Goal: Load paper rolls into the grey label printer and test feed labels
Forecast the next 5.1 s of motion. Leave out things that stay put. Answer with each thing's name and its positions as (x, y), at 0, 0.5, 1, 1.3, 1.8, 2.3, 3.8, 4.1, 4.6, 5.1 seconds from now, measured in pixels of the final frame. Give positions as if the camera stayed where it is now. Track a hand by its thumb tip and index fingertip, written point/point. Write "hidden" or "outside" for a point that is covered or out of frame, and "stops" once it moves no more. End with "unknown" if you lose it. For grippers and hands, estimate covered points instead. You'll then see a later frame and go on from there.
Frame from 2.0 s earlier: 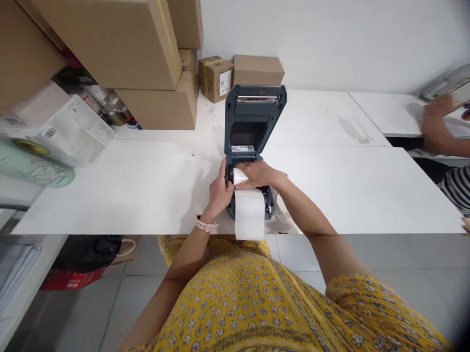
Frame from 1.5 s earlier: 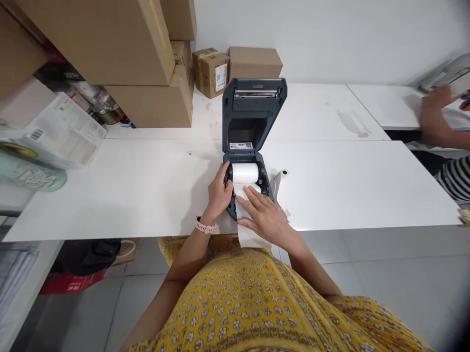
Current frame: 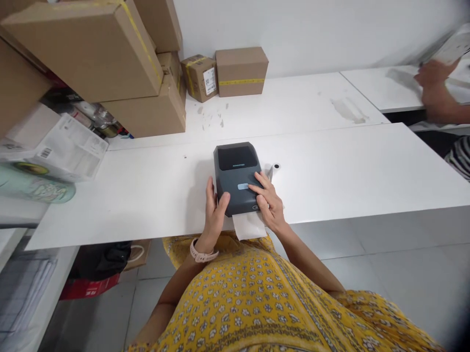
grey label printer: (239, 177) (240, 177) (239, 178) (239, 181) (239, 179) (238, 177) (240, 176) (241, 173) (234, 154) (238, 157)
left hand: (225, 193)/(211, 177) (233, 195)/(216, 178) (226, 212)/(222, 211) (251, 227)/(249, 238) (236, 226)/(232, 238) (225, 209)/(215, 188) (234, 215)/(215, 188) (235, 214)/(215, 182) (221, 166)/(213, 156) (226, 179)/(217, 159)
right hand: (258, 197)/(246, 180) (256, 197)/(265, 175) (258, 197)/(258, 175) (258, 196)/(245, 182) (246, 200)/(242, 194) (250, 200)/(245, 191) (262, 205)/(265, 180) (266, 203)/(266, 174) (250, 83)/(249, 68) (243, 140)/(237, 135)

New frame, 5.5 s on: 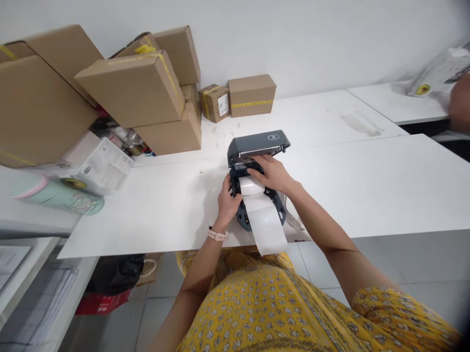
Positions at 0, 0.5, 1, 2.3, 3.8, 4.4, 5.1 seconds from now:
grey label printer: (256, 176) (250, 166) (251, 166) (251, 171) (251, 168) stops
wide white label roll: (252, 185) (252, 185) (252, 185) (278, 159) (275, 164) stops
small narrow paper roll: (291, 182) (291, 182) hidden hidden (252, 196) stops
right hand: (249, 169)/(244, 155) (236, 175)/(236, 155) (242, 186)/(237, 170) (272, 169)/(270, 152) (249, 194)/(244, 193) (250, 211)/(243, 193) (249, 215)/(244, 198)

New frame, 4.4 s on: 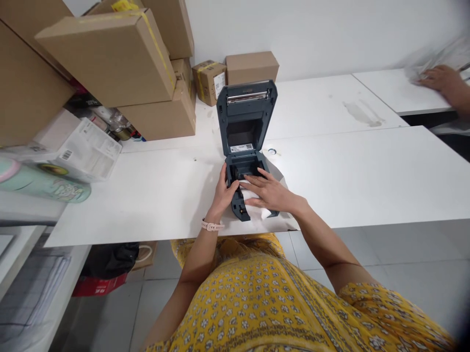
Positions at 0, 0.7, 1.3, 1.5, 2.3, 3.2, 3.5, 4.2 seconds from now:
grey label printer: (247, 156) (247, 155) (247, 156) (248, 156) (252, 161) (253, 180) stops
left hand: (238, 178)/(226, 161) (239, 178)/(226, 161) (251, 197)/(228, 172) (251, 197)/(227, 172) (252, 205)/(222, 180) (239, 209)/(233, 193) (259, 223)/(259, 245) (275, 222)/(273, 242)
right hand: (244, 201)/(239, 183) (244, 205)/(239, 187) (249, 218)/(245, 190) (254, 227)/(248, 202) (302, 97)/(267, 99) (274, 191)/(258, 187) stops

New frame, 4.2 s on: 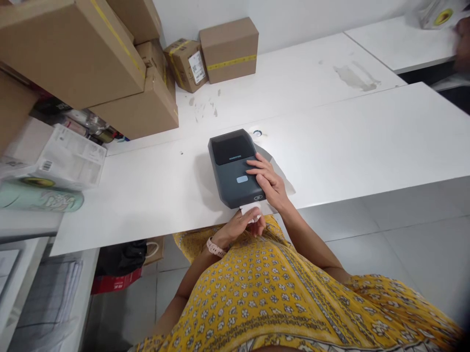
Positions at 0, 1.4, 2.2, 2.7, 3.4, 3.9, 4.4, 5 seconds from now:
grey label printer: (236, 168) (229, 143) (229, 142) (228, 143) (230, 146) (218, 140) (219, 143) (220, 147)
small narrow paper roll: (235, 169) (235, 169) (236, 168) (235, 168) (263, 167) (241, 154) (308, 84) (243, 122)
left hand: (261, 205)/(262, 225) (221, 156)/(205, 139) (222, 156)/(217, 148) (217, 159)/(206, 151) (231, 164)/(213, 147) (216, 155)/(200, 141) stops
right hand: (257, 175)/(244, 174) (243, 99)/(242, 59) (235, 165)/(233, 167) (236, 168)/(229, 165) (267, 167)/(260, 158) (242, 156)/(239, 142) (313, 92)/(320, 60) (243, 126)/(242, 113)

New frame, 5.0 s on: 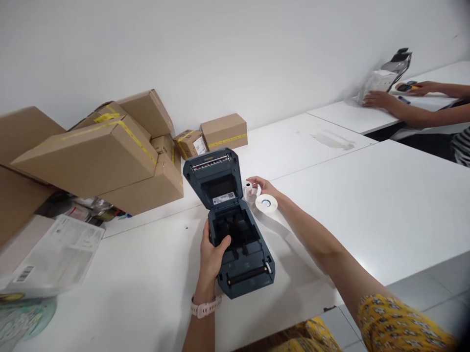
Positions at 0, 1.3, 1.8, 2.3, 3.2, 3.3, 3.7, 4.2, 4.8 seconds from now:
grey label printer: (231, 223) (231, 215) (230, 214) (228, 210) (230, 211) (231, 215) (231, 215) (230, 210) (229, 209)
wide white label roll: (267, 206) (268, 208) (268, 210) (251, 221) (234, 229) stops
left hand: (229, 232)/(212, 216) (225, 241)/(209, 216) (224, 243)/(210, 217) stops
right hand: (250, 195)/(247, 182) (277, 219)/(265, 197) (265, 222)/(261, 202) (252, 244)/(235, 218) (285, 247)/(280, 233) (293, 264)/(285, 246) (296, 273)/(280, 252) (294, 270)/(279, 251) (282, 229)/(270, 216)

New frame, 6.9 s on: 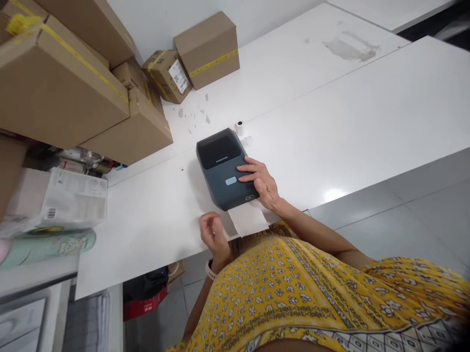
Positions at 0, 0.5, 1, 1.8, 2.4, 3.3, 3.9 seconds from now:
grey label printer: (227, 169) (227, 169) (224, 169) (227, 169) (226, 169) (226, 169) (216, 151)
left hand: (220, 212)/(220, 211) (247, 212)/(249, 211) (207, 208)/(215, 219) (224, 204)/(206, 186) (233, 202)/(206, 188) (217, 203)/(206, 188) (202, 169)/(190, 156)
right hand: (256, 180)/(239, 181) (255, 178)/(239, 181) (228, 193)/(230, 186) (238, 197)/(232, 177) (227, 198)/(231, 184) (228, 194)/(227, 184) (219, 61)/(197, 58)

